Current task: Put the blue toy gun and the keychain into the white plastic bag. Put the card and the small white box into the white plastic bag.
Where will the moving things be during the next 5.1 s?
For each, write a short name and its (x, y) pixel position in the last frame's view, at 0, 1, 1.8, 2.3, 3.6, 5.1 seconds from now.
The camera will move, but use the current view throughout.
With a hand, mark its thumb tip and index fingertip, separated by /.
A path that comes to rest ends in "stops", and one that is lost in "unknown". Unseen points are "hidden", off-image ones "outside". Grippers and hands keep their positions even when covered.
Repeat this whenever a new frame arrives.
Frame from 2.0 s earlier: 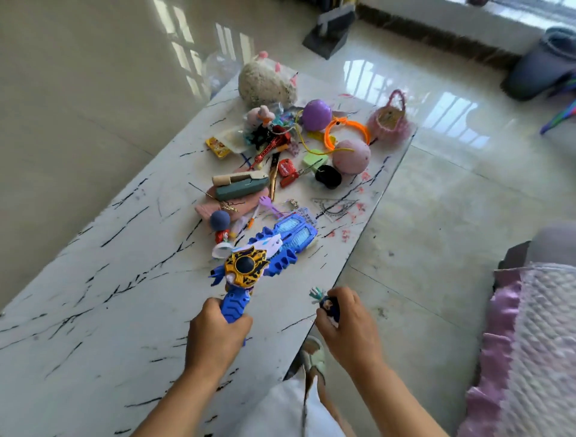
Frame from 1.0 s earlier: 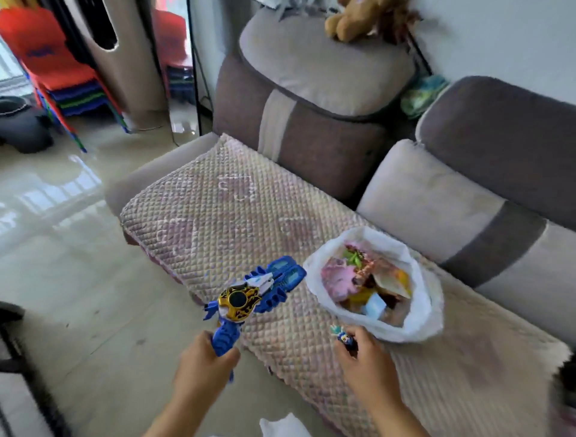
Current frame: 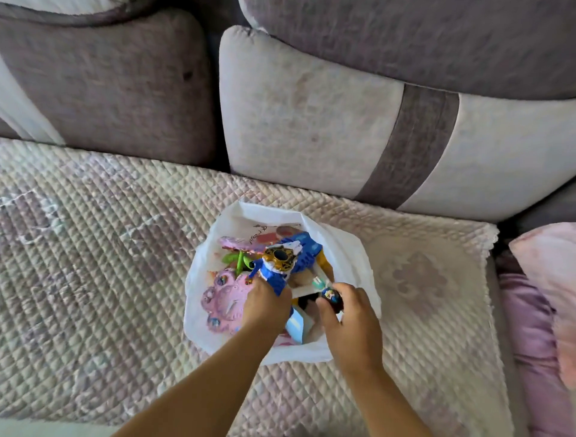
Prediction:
blue and gold toy gun: (284, 259) (292, 247) stops
left hand: (283, 290)/(270, 289) (221, 299)/(217, 285) outside unknown
right hand: (319, 297)/(329, 286) (259, 284)/(269, 271) outside outside unknown

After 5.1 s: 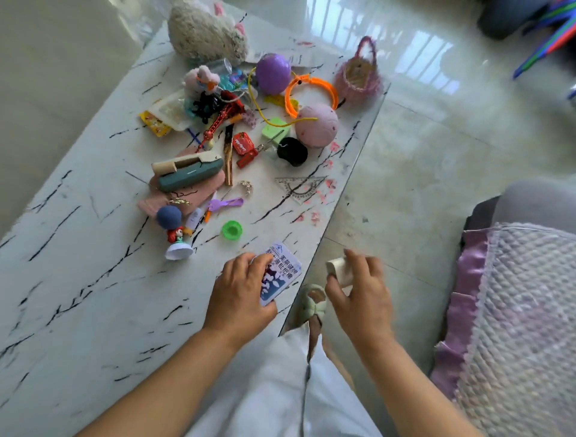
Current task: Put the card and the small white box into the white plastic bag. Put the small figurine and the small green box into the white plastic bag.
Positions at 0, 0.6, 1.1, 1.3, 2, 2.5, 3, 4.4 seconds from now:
blue and white printed card box: (277, 272) outside outside outside outside outside outside hidden
small white box: (339, 271) outside outside outside outside outside outside hidden
left hand: (271, 297)/(268, 252) outside outside outside outside outside outside outside
right hand: (328, 275)/(342, 251) outside outside outside outside outside outside outside

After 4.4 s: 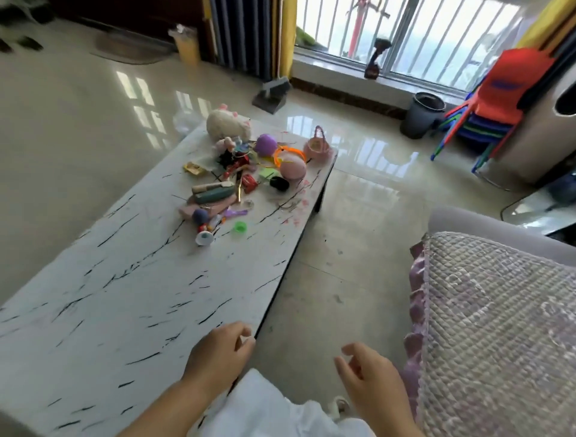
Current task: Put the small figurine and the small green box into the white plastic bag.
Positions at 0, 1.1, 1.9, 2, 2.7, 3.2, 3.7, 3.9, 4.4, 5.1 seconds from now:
red-capped figurine with blue ball and white base: (203, 228) (203, 228) (207, 230) (207, 233) (206, 240) (229, 252) (354, 262) (433, 301) outside outside
small round green box: (240, 227) (240, 227) (242, 228) (240, 227) (255, 233) (278, 236) (398, 291) (491, 363) outside outside
left hand: (252, 334)/(253, 334) (215, 226)/(208, 225) (211, 231)/(206, 225) (209, 236)/(206, 227) (213, 252)/(208, 231) (232, 258)/(235, 254) (356, 270)/(361, 260) (433, 312)/(441, 304) outside outside
right hand: (334, 356)/(339, 350) (237, 211)/(237, 209) (240, 229)/(237, 225) (236, 227)/(236, 224) (247, 227)/(251, 232) (272, 230)/(276, 236) (395, 283)/(397, 283) (483, 358)/(491, 351) outside outside

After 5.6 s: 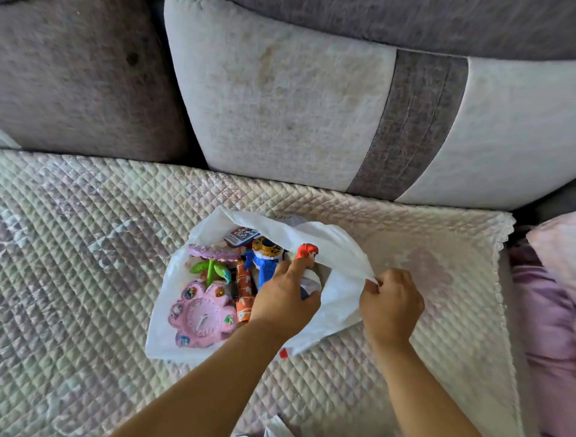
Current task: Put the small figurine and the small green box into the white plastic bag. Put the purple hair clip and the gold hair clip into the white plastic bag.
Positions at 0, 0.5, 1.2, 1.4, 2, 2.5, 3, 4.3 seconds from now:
red-capped figurine with blue ball and white base: (307, 265) (315, 283) (310, 273) stops
left hand: (315, 290)/(310, 253) (324, 314)/(328, 275) (293, 309)/(289, 292) (241, 340)/(244, 328) outside unknown
right hand: (374, 291)/(378, 289) (361, 290)/(367, 289) (340, 313)/(356, 298) (300, 327)/(312, 308) outside unknown

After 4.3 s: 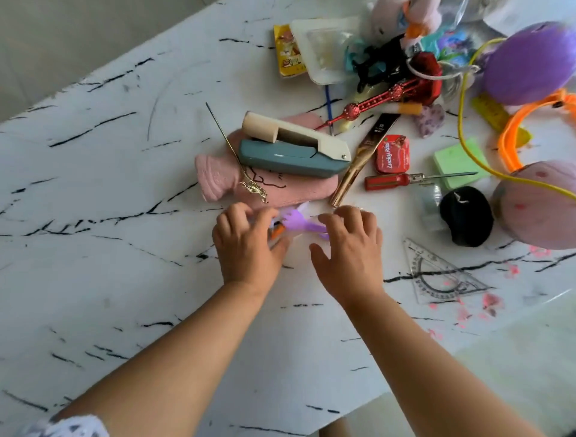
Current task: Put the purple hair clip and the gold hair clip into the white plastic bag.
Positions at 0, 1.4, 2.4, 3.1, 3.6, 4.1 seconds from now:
purple hair clip: (304, 223) outside hidden hidden outside outside
thin gold and white hair clip: (278, 230) outside hidden hidden outside hidden
left hand: (285, 239)/(272, 221) (399, 428)/outside unknown
right hand: (315, 246)/(322, 222) outside unknown

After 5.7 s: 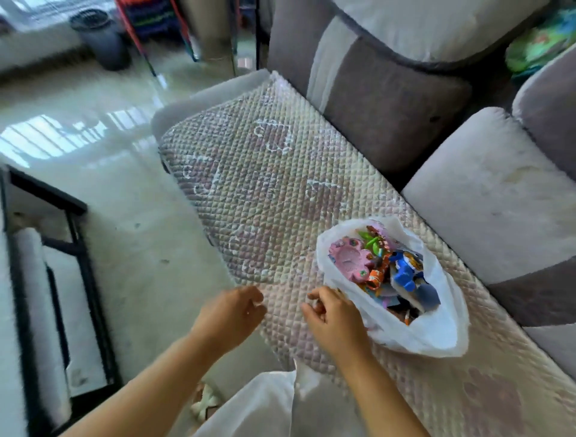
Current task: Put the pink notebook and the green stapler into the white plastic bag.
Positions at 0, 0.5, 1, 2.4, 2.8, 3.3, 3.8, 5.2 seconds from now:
pink pig-print notebook pouch: hidden outside outside outside outside outside outside (64, 284)
green and cream stapler: hidden outside outside outside outside outside outside (147, 283)
long hairpin with gold ornament: hidden hidden hidden outside outside outside outside (31, 291)
left hand: (265, 301)/(264, 295) outside outside outside outside outside outside (49, 271)/(34, 266)
right hand: (304, 299)/(307, 295) (63, 334)/(77, 332) outside outside outside outside outside (121, 312)/(161, 270)

